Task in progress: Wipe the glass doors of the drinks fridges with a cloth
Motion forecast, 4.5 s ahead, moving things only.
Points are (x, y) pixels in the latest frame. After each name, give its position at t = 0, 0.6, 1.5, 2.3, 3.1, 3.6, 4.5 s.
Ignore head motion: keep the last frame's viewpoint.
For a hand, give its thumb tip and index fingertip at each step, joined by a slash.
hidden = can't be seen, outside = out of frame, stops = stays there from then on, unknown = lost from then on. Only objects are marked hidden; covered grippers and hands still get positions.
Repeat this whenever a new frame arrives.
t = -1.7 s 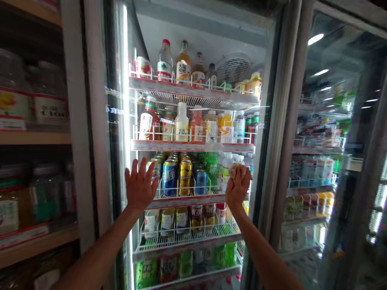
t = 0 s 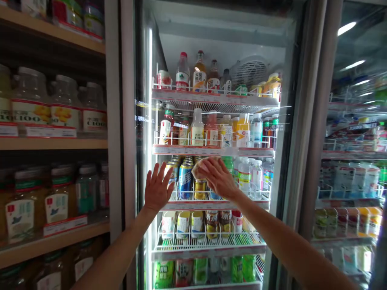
small beige cleaning cloth: (203, 168) (264, 117) hidden (167, 219) (212, 219) (262, 189) (269, 176)
left hand: (173, 182)/(173, 169) (166, 158)/(163, 142) (163, 164)/(161, 148) (150, 221)/(150, 204) (190, 221)/(192, 204) (217, 199)/(222, 184) (194, 191)/(199, 177)
right hand: (214, 171)/(206, 159) (250, 129)/(255, 116) unknown

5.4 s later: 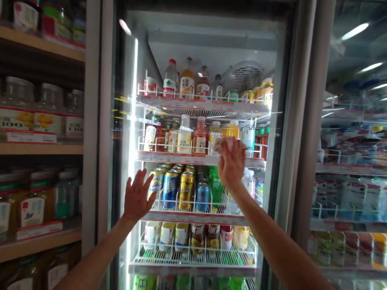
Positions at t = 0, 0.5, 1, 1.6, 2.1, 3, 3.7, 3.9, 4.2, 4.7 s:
small beige cleaning cloth: (227, 146) (170, 152) (169, 132) (154, 114) (155, 113) (140, 113) (173, 125) (173, 127) (135, 126) (158, 127)
left hand: (155, 191)/(153, 177) (135, 155)/(123, 138) (159, 150)/(152, 128) (176, 122)/(172, 109) (178, 123)/(176, 111) (164, 120)/(166, 107) (180, 135)/(183, 124) (176, 136)/(180, 124) (154, 135)/(157, 122) (156, 131)/(149, 117)
right hand: (224, 159)/(226, 142) (186, 155)/(180, 136) (177, 145)/(175, 123) (240, 141)/(243, 125) (241, 143)/(243, 127) (241, 129)/(248, 113) stops

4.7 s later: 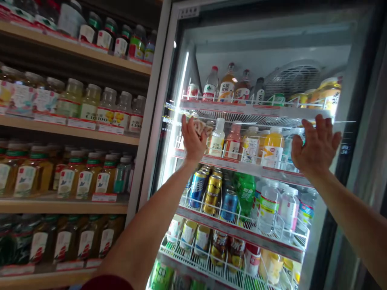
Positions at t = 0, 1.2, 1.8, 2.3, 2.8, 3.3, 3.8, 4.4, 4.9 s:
small beige cleaning cloth: (199, 128) (236, 162) (180, 149) (206, 163) (214, 180) (180, 174) (182, 187) (207, 160) (207, 124)
left hand: (197, 131)/(193, 119) (224, 162)/(233, 153) (196, 159)/(198, 148) (207, 170)/(210, 158) (207, 183)/(214, 175) (189, 186)/(193, 176) (191, 198)/(195, 188) (210, 170)/(216, 159) (221, 138)/(226, 124)

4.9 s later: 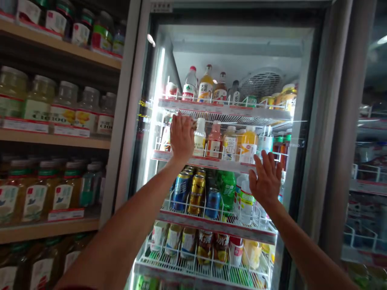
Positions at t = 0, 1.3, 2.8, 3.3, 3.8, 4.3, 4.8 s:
small beige cleaning cloth: (187, 124) (192, 120) (185, 127) (213, 129) (215, 133) (214, 128) (299, 144)
left hand: (201, 137)/(205, 124) (185, 124)/(187, 112) (178, 145)/(173, 123) (174, 140)/(168, 123) (175, 140)/(168, 123) (175, 140)/(168, 124) (178, 147)/(171, 130)
right hand: (251, 171)/(256, 155) (251, 171)/(255, 155) (180, 136)/(181, 121) (226, 132)/(225, 118) (228, 139)/(225, 125) (221, 134)/(217, 121) (275, 148)/(283, 134)

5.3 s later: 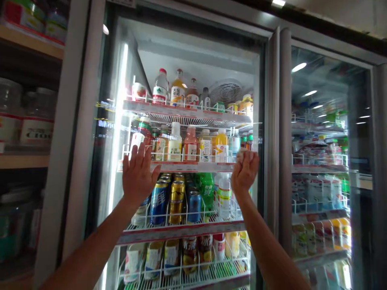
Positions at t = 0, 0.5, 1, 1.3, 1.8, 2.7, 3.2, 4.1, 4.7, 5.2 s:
small beige cleaning cloth: (244, 155) (206, 181) (225, 188) (193, 202) (220, 176) (195, 166) (163, 211) (197, 176) (187, 179) (176, 193)
right hand: (232, 165)/(238, 153) (217, 187)/(219, 173) (220, 200)/(224, 186) (206, 207)/(205, 193) (210, 188)/(212, 174) (189, 187)/(185, 173) (178, 204)/(168, 192) (194, 189)/(187, 176) (196, 184)/(190, 170) (187, 194)/(177, 182)

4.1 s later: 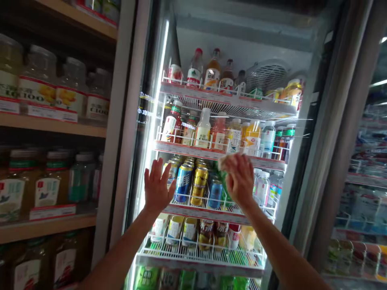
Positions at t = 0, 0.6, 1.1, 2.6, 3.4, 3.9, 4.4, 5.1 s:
small beige cleaning cloth: (230, 163) (219, 165) (206, 176) (216, 186) (208, 185) (202, 157) (226, 158) (292, 197)
left hand: (174, 179)/(170, 163) (174, 179)/(172, 164) (174, 180)/(172, 164) (175, 180)/(173, 165) (175, 180)/(173, 165) (156, 181)/(153, 165) (150, 198)/(149, 184) (152, 198)/(149, 184)
right hand: (224, 176)/(221, 161) (227, 171)/(223, 156) (216, 180)/(209, 166) (232, 185)/(228, 172) (215, 183)/(208, 171) (200, 174)/(192, 160) (216, 183)/(211, 170) (275, 210)/(283, 197)

